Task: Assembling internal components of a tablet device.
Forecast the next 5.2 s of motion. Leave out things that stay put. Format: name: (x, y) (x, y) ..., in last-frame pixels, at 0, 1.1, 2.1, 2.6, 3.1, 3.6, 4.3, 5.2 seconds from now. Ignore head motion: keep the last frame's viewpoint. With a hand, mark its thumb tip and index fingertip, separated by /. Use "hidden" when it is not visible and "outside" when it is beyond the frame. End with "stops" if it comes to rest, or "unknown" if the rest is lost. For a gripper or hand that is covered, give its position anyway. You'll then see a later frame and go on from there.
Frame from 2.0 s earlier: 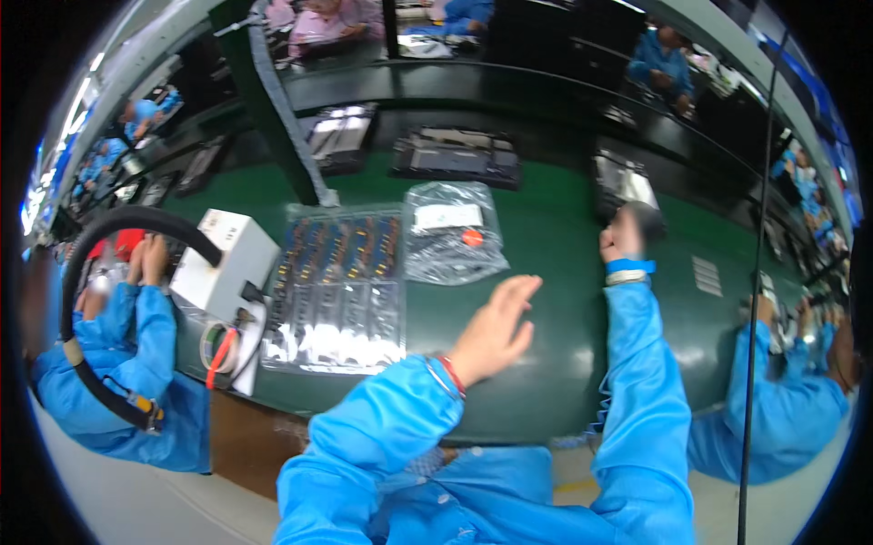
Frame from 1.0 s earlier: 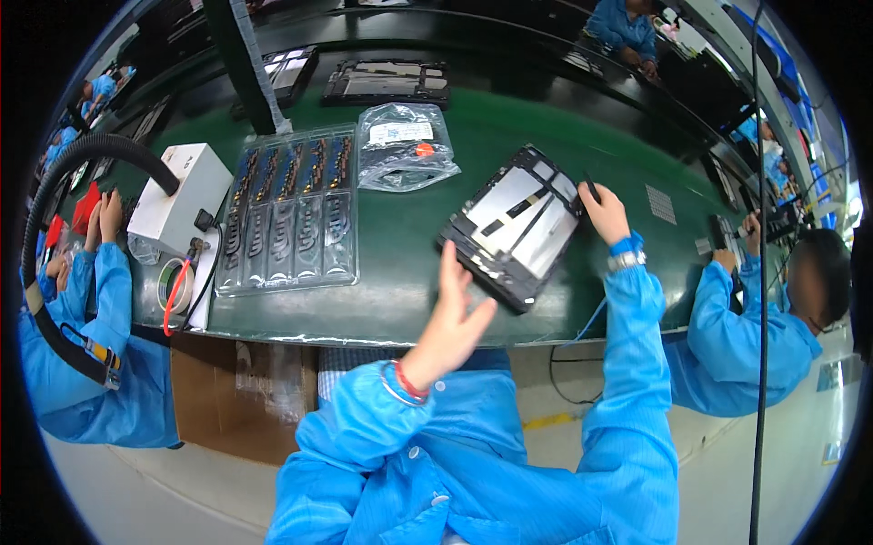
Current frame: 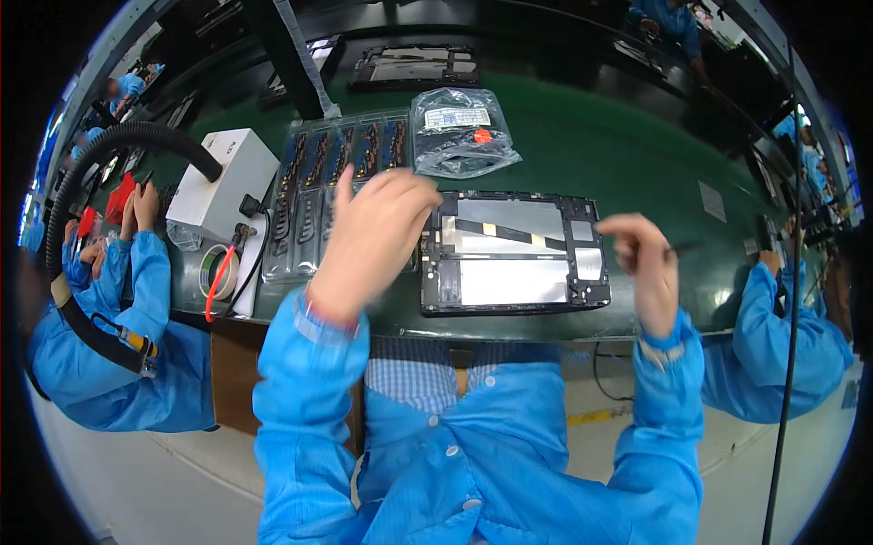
black tweezers: (677, 251) (531, 162) (533, 166) (639, 273) (225, 356) (224, 354) (557, 180) (561, 194)
left hand: (417, 207)/(430, 199) (479, 199)/(466, 192) (480, 200)/(469, 192) (448, 211)/(438, 199) (196, 377)/(199, 354) (182, 390)/(179, 366) (504, 221)/(501, 190) (501, 231)/(497, 179)
right hand: (632, 229)/(603, 234) (510, 167)/(507, 154) (512, 172)/(509, 161) (639, 282)/(627, 267) (199, 360)/(197, 362) (201, 359)/(194, 361) (533, 189)/(530, 181) (536, 200)/(533, 189)

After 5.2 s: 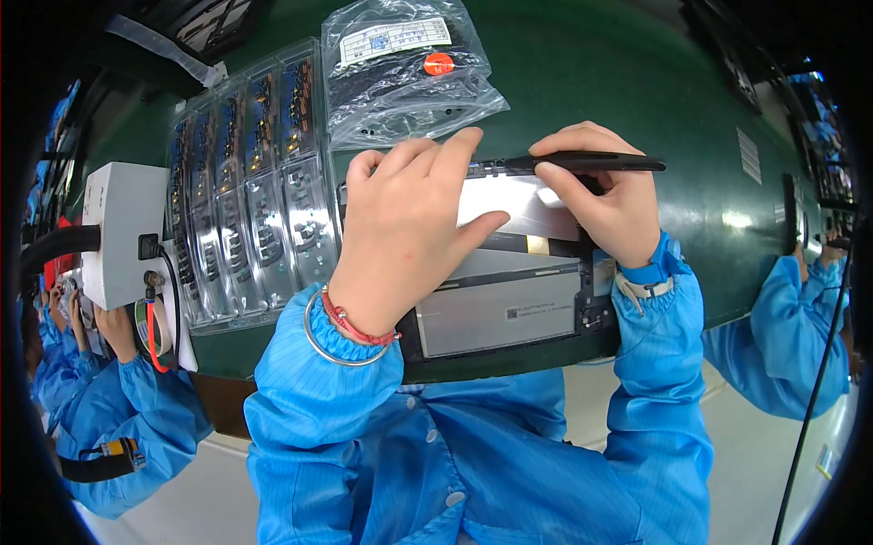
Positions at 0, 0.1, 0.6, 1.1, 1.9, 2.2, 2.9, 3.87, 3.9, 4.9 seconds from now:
black tweezers: (584, 163) (581, 165) (616, 147) (654, 270) (620, 384) (608, 391) (590, 399) (473, 442) (469, 441) (477, 406)
thin black flex cable with small circuit board: hidden hidden hidden hidden (197, 183) (193, 182) hidden (463, 370) (462, 374) (425, 354)
left hand: (484, 215)/(474, 136) (482, 215)/(472, 133) (486, 208)/(470, 120) (229, 268)/(200, 241) (185, 170)/(182, 160) (177, 168)/(182, 162) (136, 347)/(120, 345) (412, 419)/(427, 408) (407, 418)/(424, 406) (234, 400)/(230, 395)
right hand: (541, 171)/(535, 151) (540, 173)/(531, 154) (560, 150)/(559, 141) (648, 253)/(650, 241) (607, 350)/(614, 336) (594, 356)/(599, 343) (546, 372)/(519, 360) (448, 413)/(439, 399) (447, 412)/(438, 399) (435, 394)/(430, 372)

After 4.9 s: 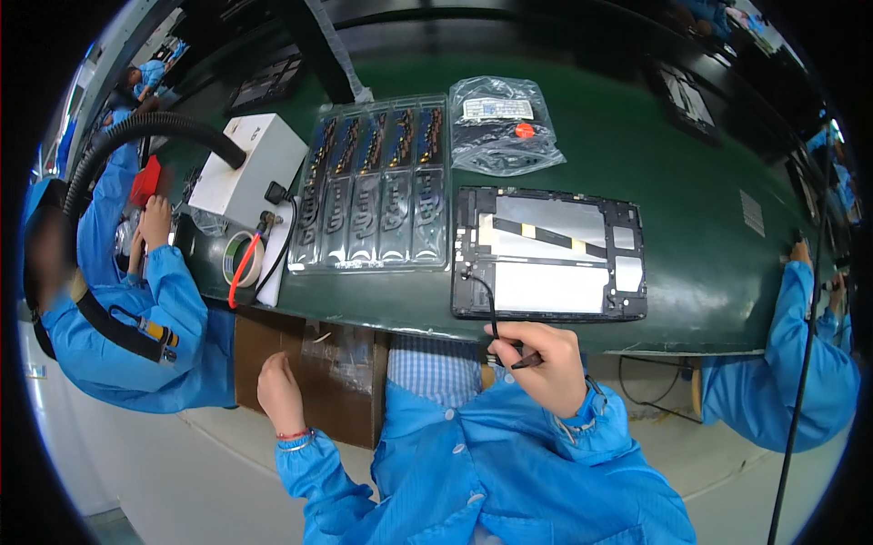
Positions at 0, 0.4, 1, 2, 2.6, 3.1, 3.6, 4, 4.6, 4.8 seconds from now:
black tweezers: (525, 361) (529, 369) (569, 378) (616, 392) (684, 256) (561, 231) (565, 236) (659, 209) stops
thin black flex cable with small circuit board: (492, 311) (489, 325) (501, 337) (575, 325) (561, 241) (551, 196) (568, 195) (602, 201) stops
left hand: (283, 361)/(281, 356) (450, 313)/(442, 270) (496, 340)/(490, 328) (406, 185)/(410, 182) (511, 191)/(522, 160) (547, 204)/(545, 165) (548, 203)/(558, 166) (541, 213)/(567, 193) (530, 216)/(550, 205) (532, 214)/(544, 206)
right hand: (494, 346)/(493, 327) (483, 369)/(476, 354) (506, 347)/(509, 331) (577, 332)/(583, 316) (663, 248)/(663, 229) (573, 213)/(562, 198) (576, 229)/(564, 202) (639, 209)/(635, 192) (634, 215)/(638, 204) (631, 214)/(635, 203)

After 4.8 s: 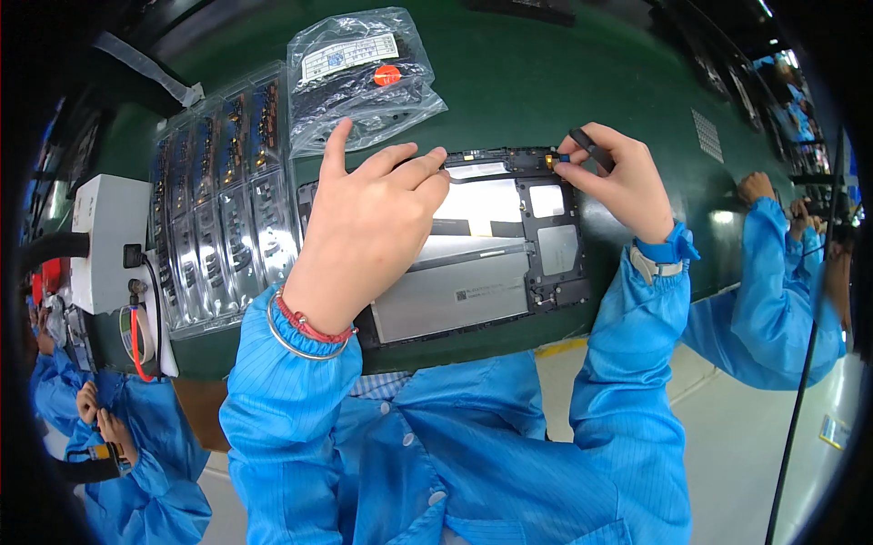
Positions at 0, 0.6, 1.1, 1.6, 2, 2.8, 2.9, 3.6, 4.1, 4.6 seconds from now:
open tablet chassis with silver panels: (447, 241) (447, 241) (447, 241) (431, 244) (438, 276) outside outside (356, 452) (392, 302) (395, 328)
black foam carrier pad: hidden hidden hidden hidden hidden (436, 246) (436, 246) (436, 246) (436, 246) (452, 254)
black tweezers: (592, 150) (563, 138) (589, 142) (458, 198) (473, 203) hidden hidden (589, 161) (470, 173) (481, 180)
left hand: (413, 197)/(430, 180) (439, 202)/(454, 193) (438, 292)/(459, 264) (443, 402)/(467, 376) (436, 365)/(468, 352) (529, 441)/(622, 480) (513, 455)/(592, 463) (566, 363)/(559, 313) (515, 367)/(537, 349) (450, 238)/(441, 195)
right hand: (561, 165)/(565, 148) (554, 158)/(560, 136) (573, 143)/(548, 113) (489, 177)/(444, 155) (497, 203)/(462, 169) (653, 328)/(641, 256) (624, 219)/(579, 121) (551, 164)/(499, 102) (495, 175)/(446, 151) (503, 171)/(447, 157)

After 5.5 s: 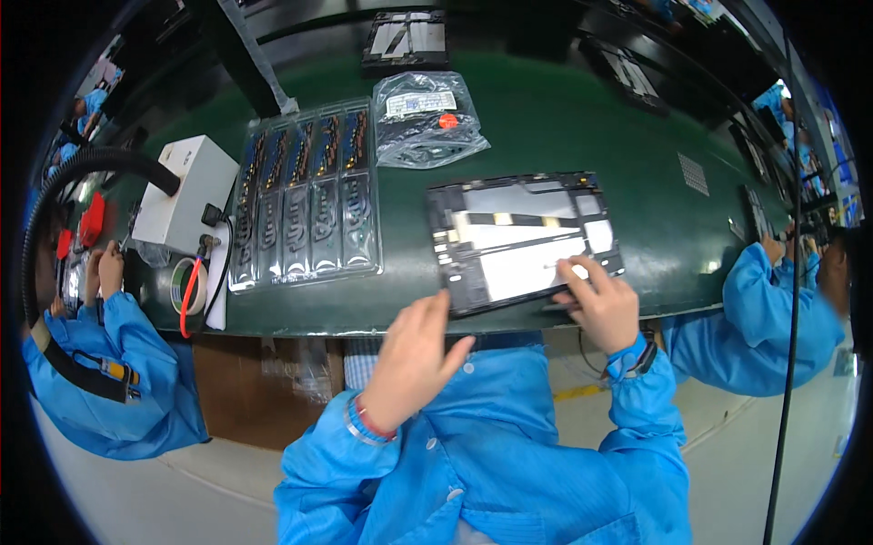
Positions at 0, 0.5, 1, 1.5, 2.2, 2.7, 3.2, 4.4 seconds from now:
open tablet chassis with silver panels: (522, 238) (585, 134) (533, 49) (516, 15) stops
black foam carrier pad: (522, 245) (578, 145) (531, 59) (515, 22) stops
black tweezers: hidden hidden hidden (531, 90) (425, 247) stops
left hand: (465, 340)/(442, 292) (449, 168)/(459, 151) (451, 166)/(461, 148) (475, 165)/(469, 141) (551, 339)/(549, 333) stops
right hand: (563, 296)/(562, 267) (601, 192)/(596, 163) (548, 94)/(545, 76) (529, 94)/(537, 76) (439, 246)/(433, 232) (440, 247)/(443, 237) stops

